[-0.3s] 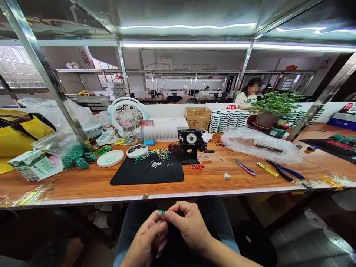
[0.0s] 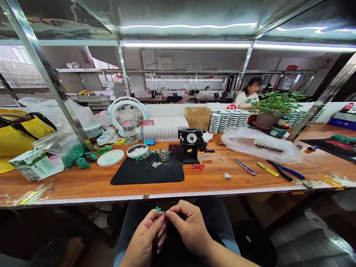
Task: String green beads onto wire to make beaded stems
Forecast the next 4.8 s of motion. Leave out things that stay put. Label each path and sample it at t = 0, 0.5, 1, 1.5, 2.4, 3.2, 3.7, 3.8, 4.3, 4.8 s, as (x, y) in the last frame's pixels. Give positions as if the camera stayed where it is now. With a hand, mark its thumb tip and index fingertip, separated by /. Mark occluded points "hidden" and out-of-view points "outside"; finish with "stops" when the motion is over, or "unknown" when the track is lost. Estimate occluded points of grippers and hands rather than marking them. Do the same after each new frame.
green beaded wire stem: (160, 211) (157, 211) (157, 212) (159, 218) (161, 210) (154, 210) (160, 215) (160, 216) (146, 204) (163, 218)
left hand: (165, 214)/(165, 221) (162, 215)/(159, 222) (162, 216)/(160, 223) (166, 219)/(166, 222) (164, 216)/(164, 223) (159, 212)/(156, 220) (163, 216)/(163, 222) (165, 218)/(165, 226) (152, 208)/(150, 216) (167, 224)/(164, 229)
right hand: (169, 213)/(168, 219) (174, 218)/(170, 220) (174, 217)/(170, 219) (171, 219)/(164, 212) (168, 214)/(167, 218) (170, 227)/(169, 227) (168, 224)/(168, 222) (164, 228)/(163, 219) (170, 229)/(175, 235) (166, 216)/(169, 221)

